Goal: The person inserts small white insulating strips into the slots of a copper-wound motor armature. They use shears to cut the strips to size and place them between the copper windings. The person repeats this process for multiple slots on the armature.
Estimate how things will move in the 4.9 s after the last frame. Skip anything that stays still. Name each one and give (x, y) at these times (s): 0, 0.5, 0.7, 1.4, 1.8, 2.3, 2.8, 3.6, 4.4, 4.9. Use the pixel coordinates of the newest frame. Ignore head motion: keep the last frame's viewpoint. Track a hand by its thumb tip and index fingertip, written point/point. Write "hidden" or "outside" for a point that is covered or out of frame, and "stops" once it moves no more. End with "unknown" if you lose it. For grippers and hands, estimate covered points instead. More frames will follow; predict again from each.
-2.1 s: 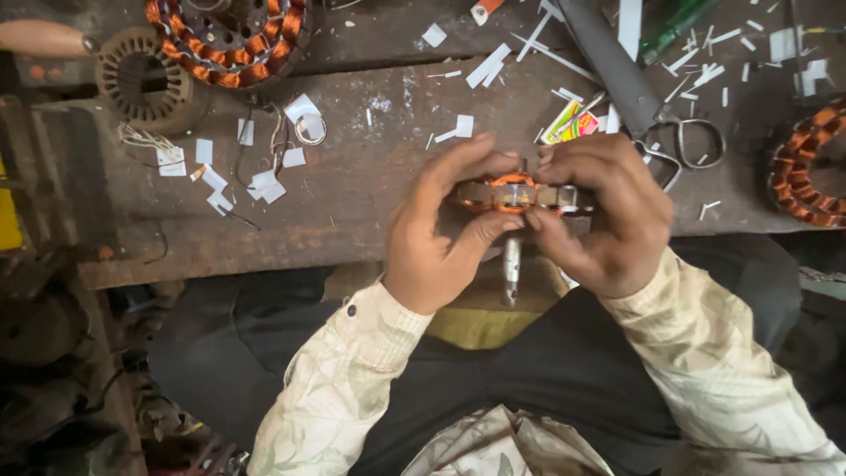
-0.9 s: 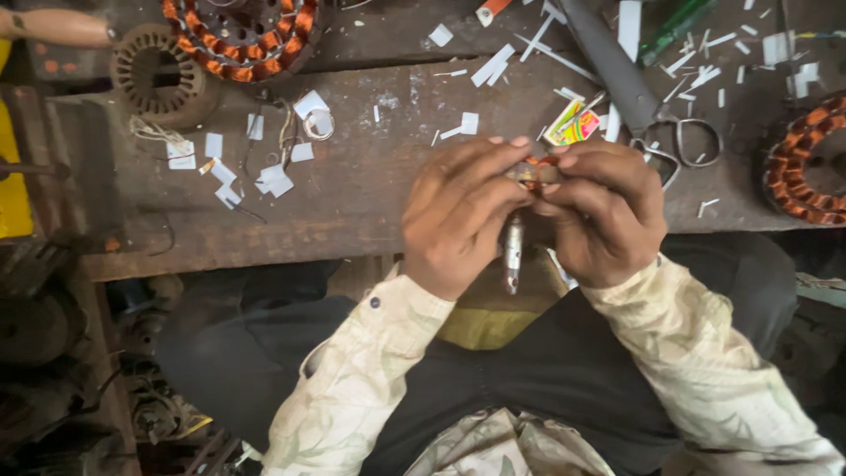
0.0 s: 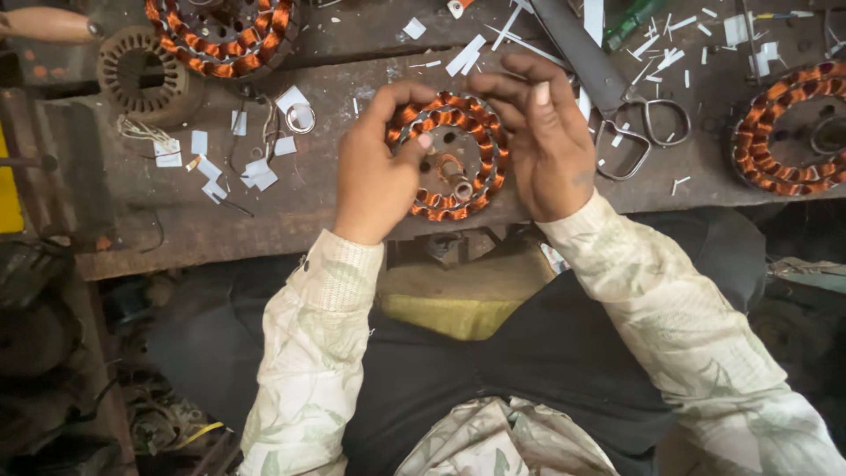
copper-wound armature with shaft: (447, 156) (446, 145) (444, 143) (430, 135) stops
large metal shears: (607, 87) (607, 87) (614, 79) (738, 91) (752, 77) (766, 97) (717, 166) (591, 216) (594, 223) (658, 161)
long white insulating strip: (594, 26) (594, 26) (594, 26) (594, 26) (594, 26) (586, 80) (639, 102) (684, 72) (632, 50) (632, 50)
small white insulation piece: hidden hidden hidden hidden hidden hidden hidden hidden (583, 121) (610, 133)
left hand: (423, 138)/(425, 95) (419, 135)/(421, 88) (414, 131)/(418, 83) (582, 189)/(617, 129) (593, 203)/(601, 138) (593, 206)/(594, 147) (598, 128)/(595, 107) (586, 119)/(587, 93) (584, 131)/(581, 106) (603, 136)/(606, 123)
right hand: (547, 87)/(513, 60) (628, 90)/(646, 64) (635, 125)/(657, 93) (702, 139)/(749, 68) (705, 135)/(750, 68) (710, 162)/(756, 104) (724, 234)/(658, 187) (557, 280)/(565, 227) (567, 284)/(570, 236) (624, 202)/(677, 179)

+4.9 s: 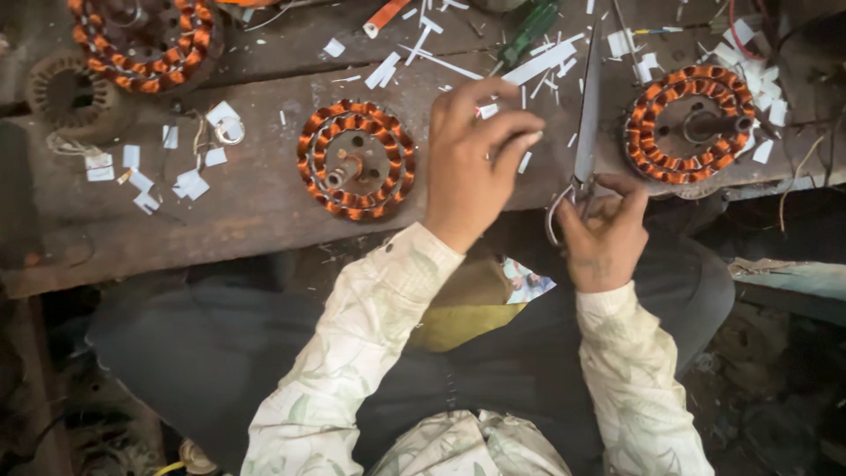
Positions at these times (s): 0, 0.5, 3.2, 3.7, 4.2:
copper-wound armature with shaft: (357, 159) (357, 159) hidden hidden (391, 148)
large metal shears: (583, 165) (595, 112) (575, 113) stops
small white insulation piece: (535, 136) (582, 214) hidden hidden hidden
left hand: (531, 140)/(531, 128) (583, 208)/(585, 194) unknown
right hand: (558, 202)/(599, 178) (570, 158)/(589, 135) unknown

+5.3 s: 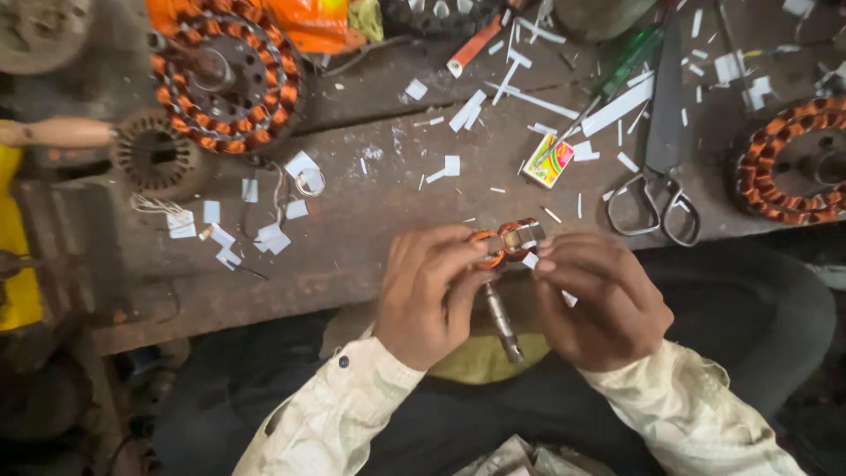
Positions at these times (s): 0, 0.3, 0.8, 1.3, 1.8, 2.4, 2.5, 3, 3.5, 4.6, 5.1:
small white insulation piece: (531, 260) (513, 263) (514, 276) (519, 271) (508, 262) (506, 260) (506, 259) (507, 254) (513, 249) (505, 255) (502, 259)
left hand: (486, 272)/(481, 244) (487, 281)/(492, 265) (494, 287)/(497, 270) (496, 284)/(501, 271) (490, 280)/(493, 272) (497, 275)/(492, 264) (498, 276)/(491, 264) (491, 274)/(493, 267) (495, 271)/(498, 263) (489, 272)/(489, 258) (502, 270)/(468, 243)
right hand: (537, 267)/(548, 265) (523, 274)/(530, 273) (515, 287)/(525, 283) (519, 277)/(534, 275) (516, 287)/(523, 264) (515, 280)/(521, 256) (513, 283)/(518, 259) (521, 277)/(517, 257) (516, 270)/(520, 250) (507, 271)/(519, 239) (512, 271)/(516, 239)

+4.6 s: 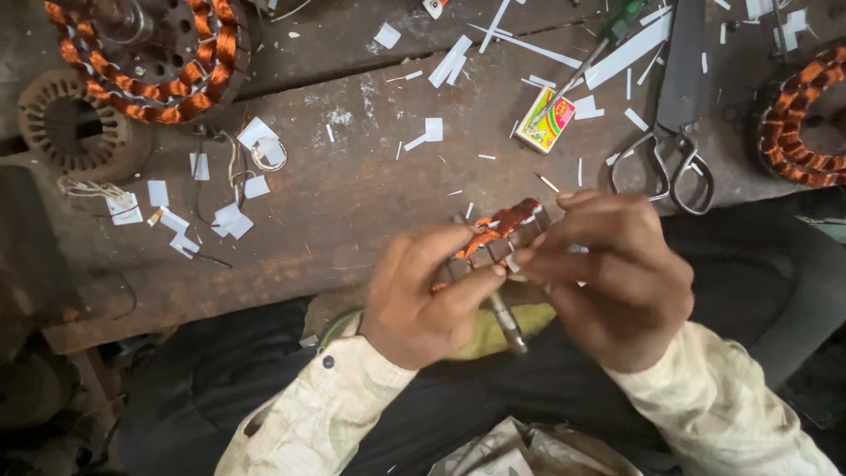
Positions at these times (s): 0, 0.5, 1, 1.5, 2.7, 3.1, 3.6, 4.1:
copper-wound armature with shaft: (492, 247) (493, 255) (491, 253) (495, 272) (489, 266) (480, 270) (455, 249) (449, 249)
small white insulation piece: (513, 263) (508, 270) (507, 264) (518, 295) (513, 276) (501, 265) (462, 257) (446, 248)
left hand: (492, 276)/(493, 269) (508, 282)/(467, 257) (506, 280)/(470, 262) (507, 322)/(496, 270) (506, 312)/(490, 256) (497, 309)/(475, 233) (448, 280)/(418, 218) (447, 285)/(443, 220)
right hand: (514, 279)/(530, 248) (520, 281)/(526, 245) (518, 277)/(528, 253) (517, 317)/(536, 280) (510, 292)/(532, 272) (508, 275)/(516, 277) (455, 337)/(499, 267) (492, 278)/(500, 273)

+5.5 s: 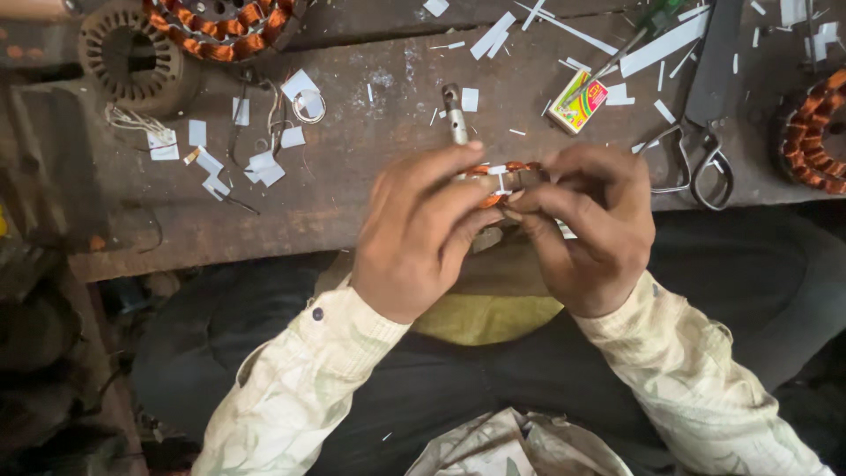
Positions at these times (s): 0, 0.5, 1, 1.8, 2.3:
copper-wound armature with shaft: (489, 184) (482, 176) (485, 167) (467, 228) (494, 259)
long white insulating strip: (664, 45) (664, 45) (664, 45) (649, 94) hidden
small white insulation piece: (500, 180) (490, 171) (491, 160) (473, 189) (517, 187)
left hand: (491, 208)/(483, 174) (486, 199)/(468, 179) (477, 181)/(467, 166) (485, 230)/(414, 166) (457, 221)/(420, 186)
right hand: (518, 205)/(526, 195) (509, 204)/(511, 190) (522, 188)/(516, 180) (656, 101)/(659, 70) (732, 125)/(735, 119)

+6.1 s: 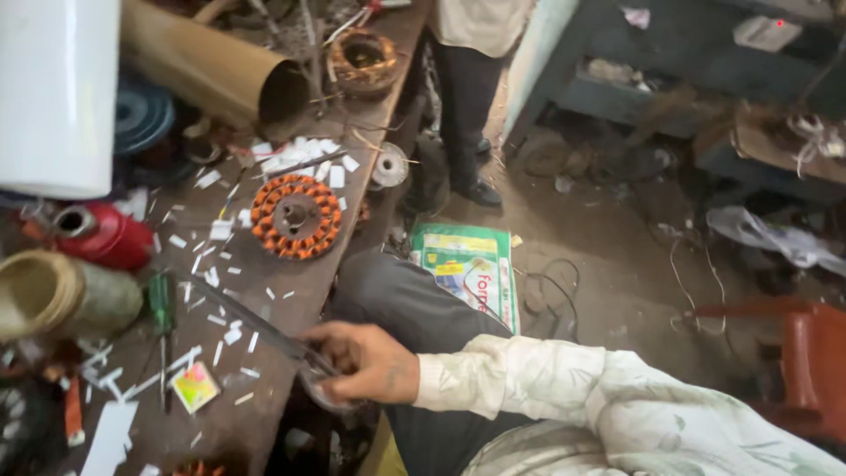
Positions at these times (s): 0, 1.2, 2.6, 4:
large metal shears: (284, 344) (328, 428) (329, 337) (108, 324)
long white insulating strip: (108, 439) hidden (209, 287) (175, 359)
right hand: (318, 393)/(296, 345) (332, 454)/(296, 431) (370, 378)/(331, 350) (156, 394)/(117, 385)

